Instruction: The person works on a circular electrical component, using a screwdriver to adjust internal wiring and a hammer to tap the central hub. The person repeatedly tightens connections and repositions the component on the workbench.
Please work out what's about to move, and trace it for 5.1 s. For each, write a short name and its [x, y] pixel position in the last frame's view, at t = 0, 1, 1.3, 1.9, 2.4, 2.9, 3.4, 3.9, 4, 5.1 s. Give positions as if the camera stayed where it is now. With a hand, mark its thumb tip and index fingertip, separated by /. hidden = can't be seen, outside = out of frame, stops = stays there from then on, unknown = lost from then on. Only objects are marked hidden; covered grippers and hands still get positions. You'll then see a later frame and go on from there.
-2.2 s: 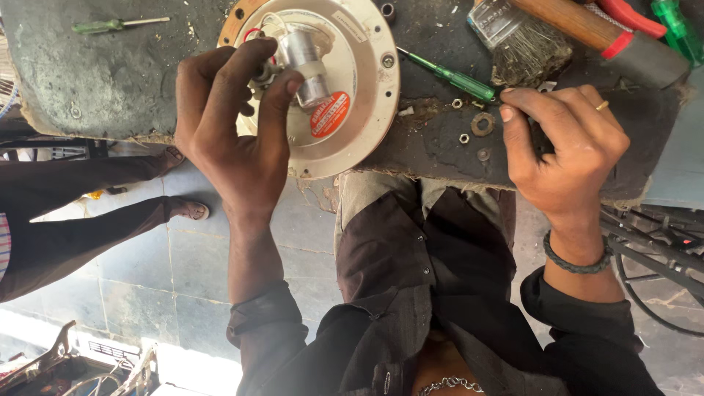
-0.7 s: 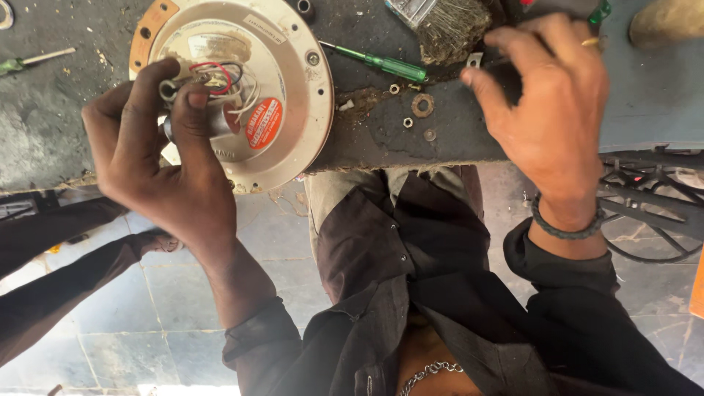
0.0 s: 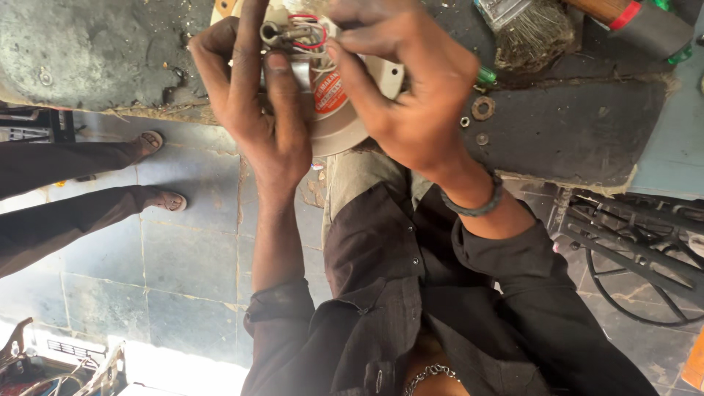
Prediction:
silver cylindrical capacitor: [292, 75] [294, 81] [288, 82] [272, 82] stops
small metal clamp bracket: hidden [305, 51] [286, 36] [288, 44] [284, 40] [279, 40] [282, 43] stops
small steel hex nut: [464, 121] [464, 121] [464, 121] [464, 121] [471, 121] [486, 65] [307, 51] [309, 50] [307, 50] [300, 48]
left hand: [277, 58]/[254, 6] [272, 63]/[257, 12] [273, 79]/[258, 7] [305, 60]/[258, 7] [297, 56]/[262, 8] [291, 61]/[257, 8] [287, 61]/[256, 11] [291, 60]/[256, 9] stops
right hand: [335, 40]/[351, 36] [298, 56]/[310, 40] [281, 53]/[288, 15] [478, 100]/[479, 88] [473, 127]/[472, 110] [502, 76]/[489, 59] [320, 58]/[304, 32] [315, 56]/[309, 30] [317, 54]/[304, 36] [319, 60]/[306, 60]

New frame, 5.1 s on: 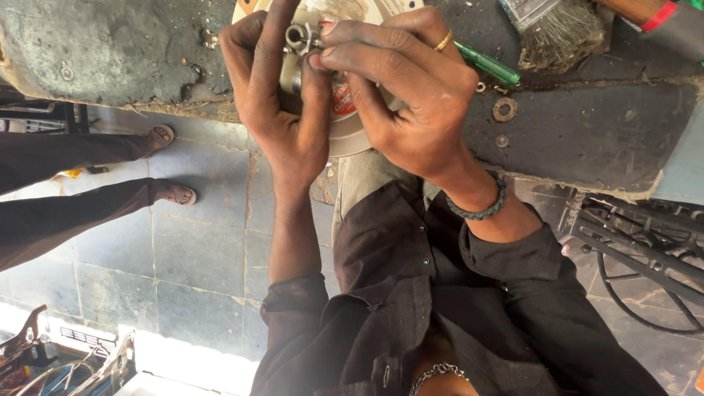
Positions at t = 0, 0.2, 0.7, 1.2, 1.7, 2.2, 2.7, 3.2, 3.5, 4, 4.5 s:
silver cylindrical capacitor: [293, 77] [291, 75] [289, 83] [288, 79] [288, 79] [285, 85] [284, 82] [283, 86] [304, 86] stops
small steel hex nut: [323, 46] [324, 44] [326, 50] [318, 45] [317, 43] [312, 49] [307, 46] [305, 51] [300, 56] [305, 54] [309, 50]
left hand: [317, 62]/[290, 9] [316, 59]/[288, 7] [314, 61]/[287, 10] [312, 59]/[283, 7] [312, 55]/[283, 2] [307, 62]/[282, 7] [306, 62]/[281, 6] [306, 68]/[278, 14] [284, 76]/[278, 15] stops
right hand: [343, 59]/[332, 59] [337, 55]/[335, 51] [325, 65]/[334, 35] [377, 61]/[335, 35] [383, 53]/[339, 22] [385, 50]/[337, 11] [378, 54]/[334, 25] [369, 63]/[321, 40] [362, 76]/[315, 55] [355, 66]/[317, 39] [338, 70]/[322, 45]

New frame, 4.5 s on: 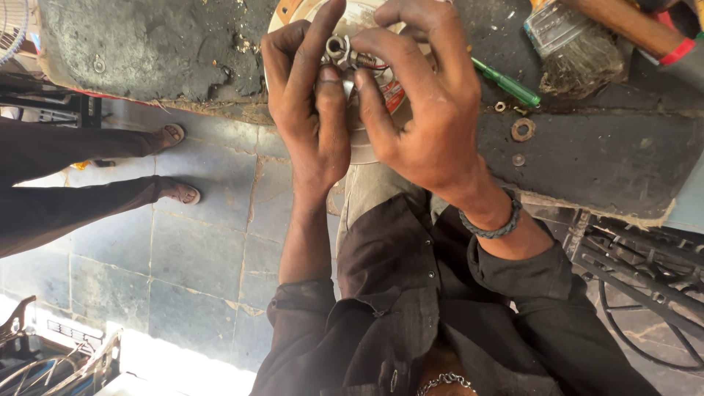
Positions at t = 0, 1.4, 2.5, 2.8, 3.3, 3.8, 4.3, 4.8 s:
small steel hex nut: [499, 107] hidden [359, 62] [359, 61] [360, 64] [357, 62] stops
right hand: [376, 74]/[367, 49] [507, 111]/[512, 108] [367, 70]/[373, 52] [361, 72]/[376, 44] [354, 90]/[377, 45] [347, 107]/[378, 33] [343, 118]/[379, 35] [345, 124]/[379, 40]

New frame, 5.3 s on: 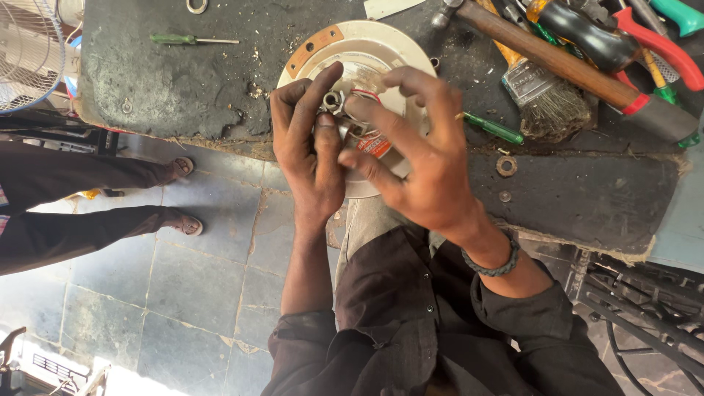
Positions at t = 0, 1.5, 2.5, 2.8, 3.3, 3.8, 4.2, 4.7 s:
silver cylindrical capacitor: [342, 130] [344, 132] [310, 109] [311, 93] [324, 77] hidden hidden hidden
green-handled tester screwdriver: [486, 125] [486, 125] [495, 119] [478, 142] [431, 134] [429, 133] [424, 139] [428, 140]
small metal clamp bracket: [341, 102] [346, 100] [332, 103] [326, 106] [320, 111] [316, 113] [316, 114] [321, 116]
left hand: [325, 119]/[333, 79] [327, 115]/[336, 76] [305, 112]/[274, 76] [295, 115]/[245, 83] [343, 129]/[324, 85] stops
right hand: [339, 160]/[360, 98] [356, 109]/[359, 94] [505, 146]/[506, 131] [470, 145]/[479, 132] [430, 138]/[436, 127] [434, 134]/[436, 128] [407, 143]/[423, 131] [399, 147]/[422, 129]

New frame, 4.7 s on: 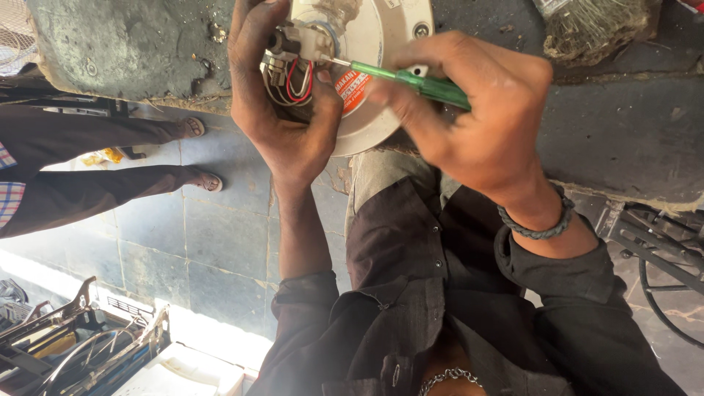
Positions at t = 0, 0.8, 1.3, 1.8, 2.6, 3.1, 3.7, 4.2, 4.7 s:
green-handled tester screwdriver: [401, 77] [390, 75] [388, 76] [378, 73] [400, 82] [390, 82] [383, 82] [389, 87] [388, 89]
left hand: [316, 78]/[275, 17] [314, 79]/[270, 20] [312, 89]/[268, 20] [312, 91]/[265, 20] stops
right hand: [376, 90]/[403, 62] [376, 64]/[399, 65] [373, 83]/[394, 76] [377, 91]/[385, 73] [400, 76]/[403, 70] [371, 93]/[389, 65] [378, 80]/[383, 71] [388, 86]/[392, 81] [376, 81]/[383, 72]

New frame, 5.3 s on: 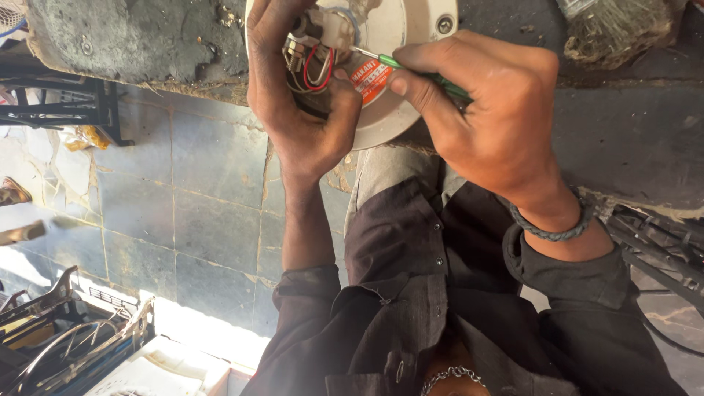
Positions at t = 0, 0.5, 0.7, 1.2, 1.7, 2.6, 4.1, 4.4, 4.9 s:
round cream fan motor housing: [352, 51] [354, 47] [356, 48] [357, 47] [353, 46] [341, 47] [334, 47] [333, 52] [329, 58]
green-handled tester screwdriver: [414, 73] [422, 73] [421, 69] [413, 73] [397, 71] [394, 91] [378, 80] [361, 80] [374, 92]
left hand: [331, 79]/[299, 8] [332, 80]/[302, 3] [334, 80]/[304, 4] [335, 80]/[304, 7] [334, 78]/[301, 5] [326, 76]/[311, 13] [324, 91]/[307, 27] [328, 100]/[309, 27] [335, 104]/[313, 37]
right hand: [400, 71]/[406, 61] [398, 71]/[404, 60] [399, 79]/[410, 58] [408, 69]/[407, 58] [409, 77]/[376, 59] [396, 92]/[390, 67] [391, 88]/[381, 72] [404, 106]/[375, 81] [391, 101]/[368, 78]

